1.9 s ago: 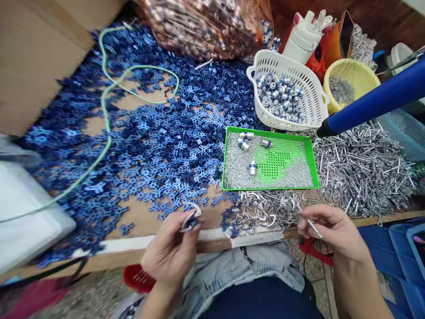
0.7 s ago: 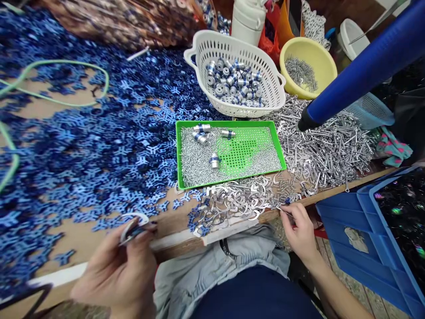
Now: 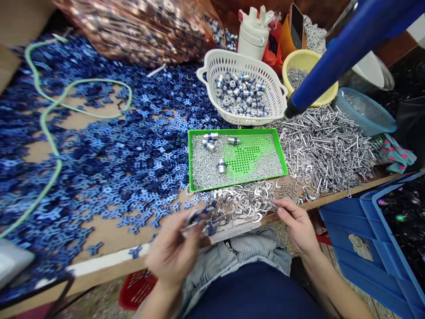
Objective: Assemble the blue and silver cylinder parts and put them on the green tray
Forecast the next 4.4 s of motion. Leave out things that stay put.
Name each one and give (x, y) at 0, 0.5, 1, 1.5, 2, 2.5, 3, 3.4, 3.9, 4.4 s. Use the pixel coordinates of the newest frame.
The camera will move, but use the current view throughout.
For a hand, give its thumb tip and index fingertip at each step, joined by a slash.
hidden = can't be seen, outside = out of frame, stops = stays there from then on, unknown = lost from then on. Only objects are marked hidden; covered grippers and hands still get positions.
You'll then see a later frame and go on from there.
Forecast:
blue and silver claw assembly: (195, 218) (239, 184) (242, 179) (231, 170) (231, 174) (236, 175) (227, 173) (220, 175) (186, 185) (175, 185)
long silver bolt: (274, 205) hidden hidden hidden (241, 196) (243, 199) (234, 204) (236, 199) (233, 176) (237, 164)
left hand: (199, 219)/(196, 210) (242, 187)/(243, 176) (245, 182)/(248, 178) (236, 175)/(237, 161) (238, 174)/(242, 174) (239, 178)/(242, 170) (232, 177)/(234, 169) (223, 178)/(224, 168) (189, 187)/(193, 178) (179, 188)/(182, 178)
right hand: (278, 210)/(271, 204) (248, 208)/(241, 202) (257, 210)/(239, 210) (241, 200)/(234, 198) (257, 206)/(236, 207) (247, 201)/(243, 201) (238, 205)/(232, 197) (239, 199)/(239, 198) (231, 176)/(226, 172) (239, 165)/(233, 157)

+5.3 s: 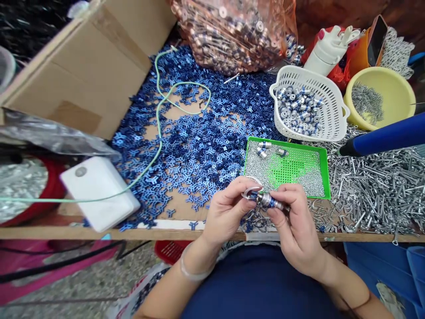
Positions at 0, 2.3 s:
blue and silver claw assembly: (252, 193) (235, 260)
left hand: (255, 202)/(260, 190) (237, 255)/(248, 248)

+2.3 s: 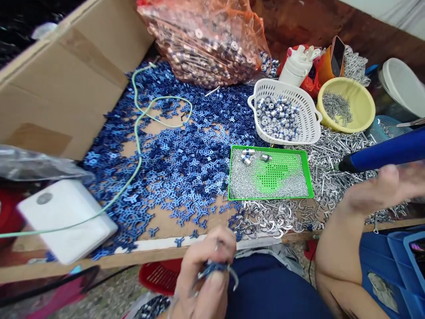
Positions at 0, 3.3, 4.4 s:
blue and silver claw assembly: (216, 269) (256, 222) (250, 211)
left hand: (220, 264)/(229, 255) (263, 224)/(264, 226) (246, 210)/(250, 212)

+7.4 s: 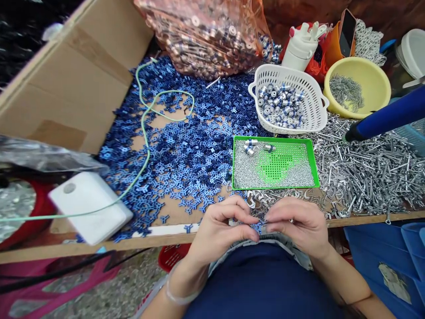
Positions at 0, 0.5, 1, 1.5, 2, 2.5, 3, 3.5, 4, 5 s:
blue Y-shaped plate: (257, 228) (255, 220) (259, 236) (247, 222) (256, 234) (257, 240) (242, 225) (241, 225) (241, 220) (250, 209)
curved silver hook: hidden hidden hidden (261, 205) (263, 226) (262, 234) hidden hidden hidden hidden
left hand: (263, 236)/(258, 225) (261, 229)/(257, 219) (259, 242)/(264, 221) (249, 228)/(247, 223) (259, 242)/(256, 232) (259, 248)/(257, 236) (245, 231)/(242, 222) (244, 230)/(241, 222) (243, 226)/(241, 219) (251, 213)/(248, 207)
right hand: (267, 228)/(265, 223) (271, 221)/(266, 216) (260, 234)/(263, 243) (262, 205)/(262, 201) (266, 233)/(263, 227) (268, 243)/(263, 238) (265, 204)/(265, 201) (272, 170)/(270, 171) (273, 167)/(271, 172) (259, 214)/(256, 219)

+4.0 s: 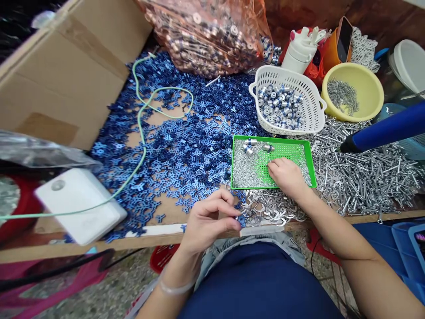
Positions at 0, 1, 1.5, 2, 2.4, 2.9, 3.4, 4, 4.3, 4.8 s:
blue Y-shaped plate: (240, 219) (249, 207) (212, 209) (188, 221) (185, 225) (192, 228) (228, 238) (234, 240) (241, 246) (226, 210)
blue Y-shaped plate: hidden hidden hidden hidden hidden (231, 206) (231, 235) (241, 242) hidden hidden
left hand: (243, 224)/(240, 218) (250, 212)/(248, 205) (212, 213)/(207, 209) (188, 226)/(180, 220) (185, 229)/(176, 225) (196, 232)/(185, 228) (227, 242)/(225, 234) (235, 256)/(238, 227) (249, 262)/(254, 244) (226, 212)/(229, 204)
right hand: (271, 167)/(269, 171) (259, 212)/(255, 217) unknown

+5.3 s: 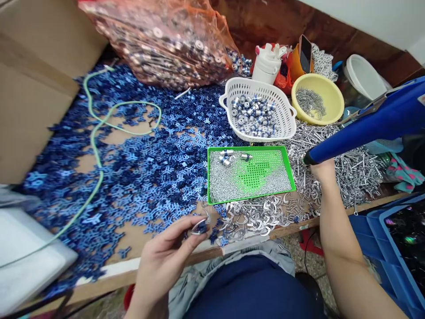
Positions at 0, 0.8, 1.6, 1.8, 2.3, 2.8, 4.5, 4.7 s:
blue and silver cylinder: (246, 156) (246, 156) (246, 156) (246, 156) (246, 156) (254, 161) hidden (234, 205)
blue Y-shaped plate: (200, 226) (195, 223) (196, 223) (198, 223) (195, 225) (205, 207) (227, 202) (212, 210)
long silver bolt: (307, 177) (297, 208) (284, 201) (288, 203) (256, 157) (244, 160) hidden hidden
left hand: (202, 230)/(200, 220) (199, 228)/(193, 216) (200, 228)/(194, 218) (201, 228)/(196, 217) (198, 229)/(195, 219) (209, 210)/(205, 200) (227, 212)/(236, 189) (216, 219)/(225, 200)
right hand: (313, 157)/(315, 156) (300, 212)/(295, 203) (289, 207)/(283, 201) (293, 207)/(285, 203) (259, 160)/(257, 160) (247, 165)/(245, 164) unknown

